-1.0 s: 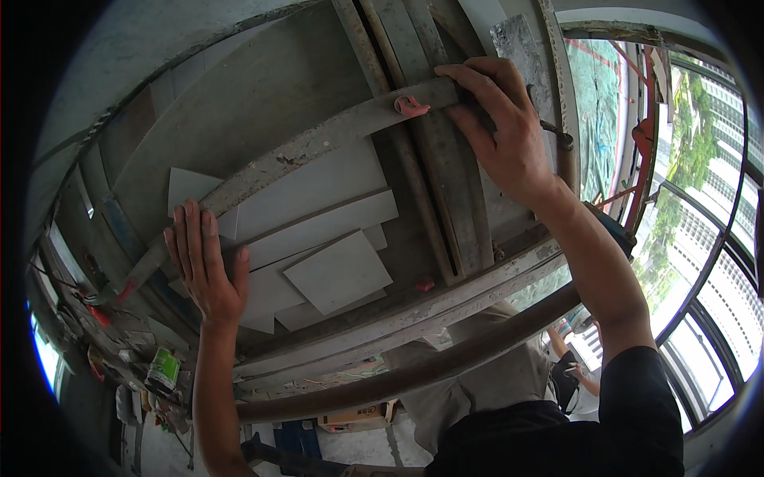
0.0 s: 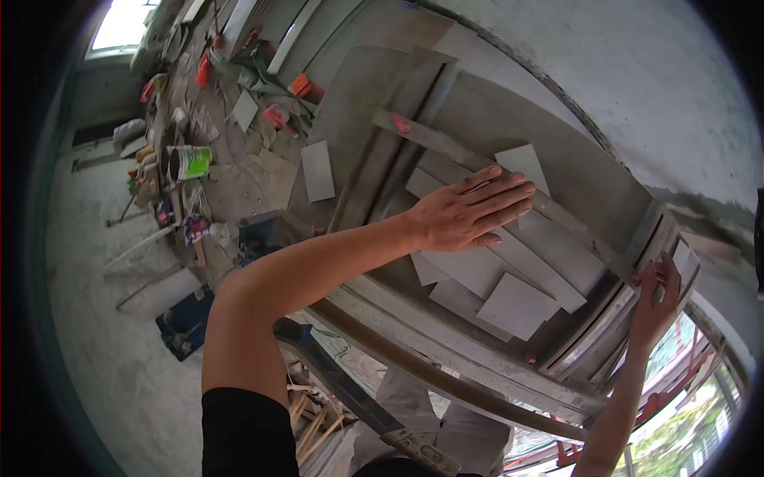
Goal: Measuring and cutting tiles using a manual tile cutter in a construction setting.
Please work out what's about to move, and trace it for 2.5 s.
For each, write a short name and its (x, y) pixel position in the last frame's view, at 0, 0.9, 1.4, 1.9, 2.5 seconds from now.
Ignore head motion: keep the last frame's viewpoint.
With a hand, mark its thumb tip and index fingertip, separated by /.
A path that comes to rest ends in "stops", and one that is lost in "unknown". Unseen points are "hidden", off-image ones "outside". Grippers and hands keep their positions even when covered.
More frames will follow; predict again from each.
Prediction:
metal guide bar with red knobs: (531, 198) (510, 182) stops
left hand: (497, 242)/(529, 202) (455, 225)/(461, 206) (453, 222)/(459, 203) (451, 218)/(458, 201) (450, 215)/(467, 194)
right hand: (652, 265)/(655, 257) (423, 144)/(425, 122) (423, 144)/(424, 124) (421, 142)/(427, 130) (432, 139)/(438, 128)

